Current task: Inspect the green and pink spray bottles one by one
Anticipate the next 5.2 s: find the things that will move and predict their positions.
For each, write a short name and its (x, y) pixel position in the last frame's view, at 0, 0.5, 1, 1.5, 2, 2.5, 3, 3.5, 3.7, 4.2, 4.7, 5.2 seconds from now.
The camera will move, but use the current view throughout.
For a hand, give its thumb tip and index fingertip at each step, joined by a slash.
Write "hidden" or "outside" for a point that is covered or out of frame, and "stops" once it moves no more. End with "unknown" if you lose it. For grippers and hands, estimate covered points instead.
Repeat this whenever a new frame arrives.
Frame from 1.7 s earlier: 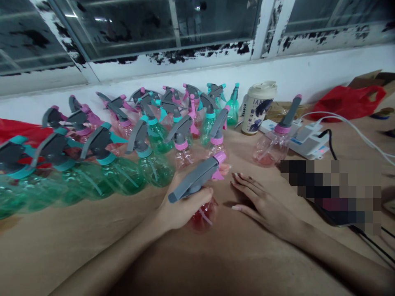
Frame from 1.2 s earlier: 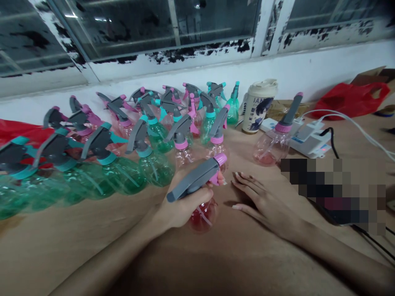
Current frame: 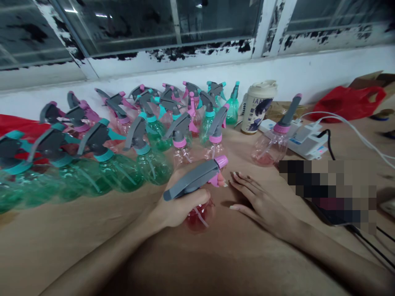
pink spray bottle with grey trigger head: (203, 204) (207, 209) (238, 211) (274, 213) (257, 158) (246, 145) (243, 140) stops
pink spray bottle with grey trigger head: (273, 140) (273, 140) (273, 140) (273, 140) (273, 140) (273, 140) (273, 140) (273, 140) (272, 136) (298, 147) (241, 216) (190, 227)
right hand: (233, 206)/(230, 182) (234, 210)/(230, 181) (258, 258)/(249, 192) (250, 237)/(259, 194) (246, 179)/(262, 154) (239, 159)/(252, 141) (239, 155)/(249, 134) (288, 135)/(289, 132) (272, 130)/(274, 125) (302, 135)/(295, 138) (239, 219)/(240, 205) (212, 243)/(202, 208)

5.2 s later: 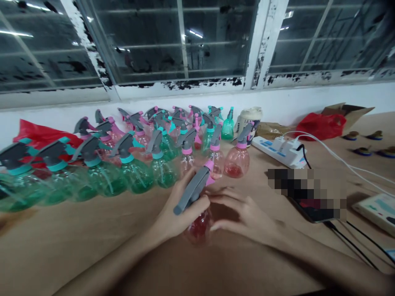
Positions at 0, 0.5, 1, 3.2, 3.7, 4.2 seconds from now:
pink spray bottle with grey trigger head: (197, 211) (196, 204) (195, 197) hidden hidden (194, 198)
right hand: (214, 225)/(206, 200) (227, 200)/(220, 192) (228, 200)/(222, 190) (229, 201)/(222, 188) stops

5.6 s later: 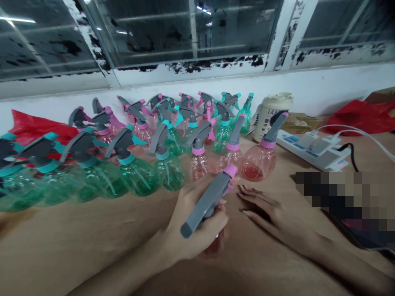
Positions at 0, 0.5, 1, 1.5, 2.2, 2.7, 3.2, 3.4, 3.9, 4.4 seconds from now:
pink spray bottle with grey trigger head: (211, 224) (210, 223) (209, 223) (210, 219) (248, 233) (303, 206) (298, 161) (295, 158) (290, 150) (293, 150)
right hand: (249, 214)/(239, 194) (249, 214)/(240, 194) (250, 214)/(239, 194) (248, 215)/(239, 192) (233, 285)/(230, 223) (304, 232)/(298, 192) (294, 172)/(296, 155) (291, 168)/(292, 151) (287, 159)/(292, 144) (297, 160)/(301, 143)

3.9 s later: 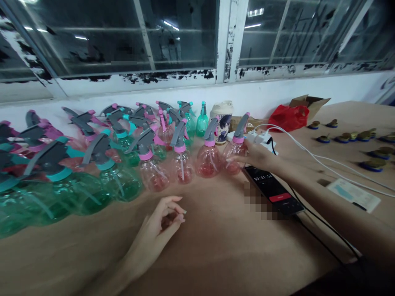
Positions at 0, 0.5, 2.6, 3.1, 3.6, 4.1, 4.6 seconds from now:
green spray bottle with grey trigger head: hidden hidden hidden outside (155, 240) (143, 252) (122, 244)
left hand: (180, 214)/(180, 202) (172, 218)/(172, 204) unknown
right hand: (230, 158)/(236, 145) (235, 158)/(240, 144) outside outside/(54, 245) outside/(160, 219) outside/(144, 221) (173, 253)/(166, 211)

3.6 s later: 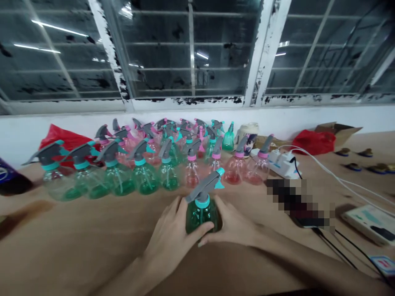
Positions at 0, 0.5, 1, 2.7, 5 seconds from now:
green spray bottle with grey trigger head: (202, 210) (198, 213) (186, 204) (178, 195) (181, 194)
left hand: (208, 221)/(196, 203) (212, 206)/(206, 178) (191, 191)/(197, 188) (185, 184)/(185, 188) (189, 184)/(196, 179)
right hand: (203, 247)/(202, 200) (201, 256)/(192, 199) (208, 229)/(201, 199) (213, 220)/(206, 205) (199, 217)/(194, 205)

